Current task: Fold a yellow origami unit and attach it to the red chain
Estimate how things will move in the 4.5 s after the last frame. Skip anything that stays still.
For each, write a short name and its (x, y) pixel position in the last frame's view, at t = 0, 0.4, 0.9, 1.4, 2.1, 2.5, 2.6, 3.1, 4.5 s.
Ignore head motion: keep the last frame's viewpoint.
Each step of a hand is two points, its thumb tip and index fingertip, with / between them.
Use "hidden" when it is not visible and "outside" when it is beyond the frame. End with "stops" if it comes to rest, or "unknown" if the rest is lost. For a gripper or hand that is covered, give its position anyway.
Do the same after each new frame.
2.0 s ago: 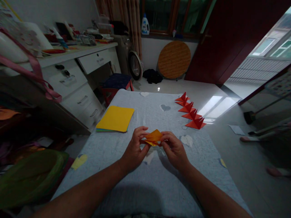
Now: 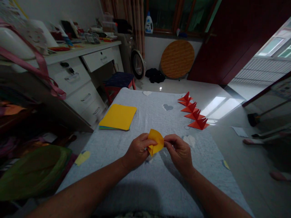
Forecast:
folded yellow origami paper: (156, 142) (155, 142) (152, 144) (153, 143) (159, 147) (156, 140) (154, 138) (154, 138) (156, 140)
left hand: (154, 147)/(158, 145) (155, 147)/(158, 146) (156, 148)/(154, 135) (155, 148)/(158, 143) (156, 154)/(160, 157) (158, 148)/(157, 150) (158, 147)/(156, 148) (159, 146)/(158, 147) (157, 148)/(157, 151)
right hand: (165, 142)/(164, 142) (165, 144)/(161, 143) (162, 150)/(156, 146) (162, 149)/(156, 148) (161, 141)/(161, 146) (163, 142)/(163, 142) (160, 145)/(161, 146) (161, 146)/(160, 146) (162, 147)/(159, 148)

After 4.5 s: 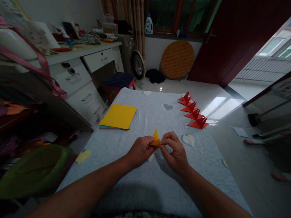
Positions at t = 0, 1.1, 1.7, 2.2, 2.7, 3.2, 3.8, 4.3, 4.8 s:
folded yellow origami paper: (156, 139) (158, 146) (159, 147) (158, 146) (158, 147) (158, 147) (159, 148) (160, 145) (161, 150)
left hand: (157, 147)/(157, 150) (158, 152)/(159, 154) (160, 156)/(161, 156) (160, 155)/(163, 154) (161, 156)/(163, 155) (161, 156)/(164, 156) (161, 157)/(163, 158) (159, 151)/(163, 153) (158, 154)/(164, 157)
right hand: (161, 145)/(159, 147) (160, 142)/(162, 145) (166, 137)/(164, 141) (162, 143)/(158, 143) (163, 143)/(159, 143) (162, 143)/(160, 144) (162, 143)/(162, 146) (160, 142)/(163, 146) (164, 142)/(166, 145)

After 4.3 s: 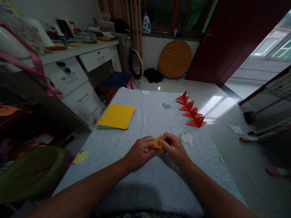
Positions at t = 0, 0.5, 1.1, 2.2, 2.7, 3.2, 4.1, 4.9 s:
folded yellow origami paper: (158, 144) (159, 149) (159, 149) (154, 146) (155, 148) (156, 147) (156, 145) (155, 139)
left hand: (157, 150)/(162, 152) (156, 153)/(163, 156) (157, 153)/(162, 156) (159, 147)/(158, 149) (160, 150)/(158, 153) (160, 146)/(158, 151) (159, 147)/(156, 151) (151, 138)/(152, 133)
right hand: (159, 142)/(162, 145) (162, 140)/(165, 144) (160, 139)/(162, 144) (156, 144)/(160, 146) (157, 145)/(161, 148) (158, 143)/(159, 147) (160, 140)/(164, 146) (161, 139)/(162, 127)

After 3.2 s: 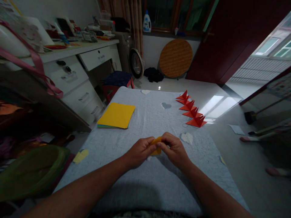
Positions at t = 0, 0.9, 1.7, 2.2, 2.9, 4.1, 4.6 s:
folded yellow origami paper: (156, 146) (156, 144) (155, 138) (157, 135) (154, 143) stops
left hand: (160, 146)/(158, 150) (159, 147)/(156, 150) (151, 137)/(152, 132) (151, 139)/(153, 134) (150, 143)/(157, 141) (151, 146)/(156, 139) (151, 139)/(154, 138)
right hand: (158, 143)/(159, 146) (160, 140)/(164, 145) (161, 138)/(162, 127) (163, 135)/(162, 134) (159, 146)/(154, 144) (158, 143)/(153, 140) (158, 138)/(155, 139)

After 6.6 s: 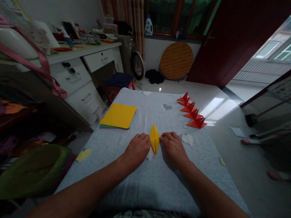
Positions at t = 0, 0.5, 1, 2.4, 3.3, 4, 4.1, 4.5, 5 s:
left hand: (147, 145)/(148, 144) (147, 139)/(150, 140) (156, 140)/(155, 135) (147, 142)/(152, 137) (151, 141)/(153, 140) (148, 137)/(149, 131) (148, 136)/(148, 133) (149, 143)/(150, 142) (148, 146)/(151, 143)
right hand: (165, 142)/(158, 142) (158, 140)/(159, 139) (159, 142)/(155, 135) (158, 142)/(153, 140) (157, 137)/(154, 140) (157, 142)/(153, 140) (157, 143)/(153, 140) (157, 143)/(152, 142) (158, 146)/(151, 142)

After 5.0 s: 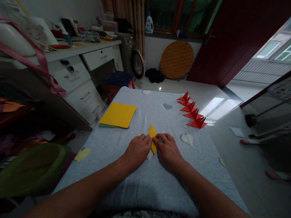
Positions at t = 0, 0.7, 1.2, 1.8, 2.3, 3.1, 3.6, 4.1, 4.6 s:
folded yellow origami paper: (153, 139) (153, 139) (154, 137) (156, 136) (157, 140) (159, 138) (159, 139) (159, 143) (158, 144)
left hand: (148, 145)/(151, 143) (146, 142)/(148, 138) (149, 141)/(152, 128) (150, 139)/(150, 139) (153, 147)/(153, 148) (155, 149)/(156, 146) (155, 147)/(155, 145) (157, 157)/(156, 150) (155, 152)/(153, 150)
right hand: (158, 146)/(151, 141) (162, 140)/(158, 139) (162, 139)/(157, 135) (161, 139)/(159, 135) (157, 143)/(155, 140) (160, 140)/(163, 140) (159, 141)/(163, 137) (161, 142)/(161, 140) (164, 143)/(163, 144)

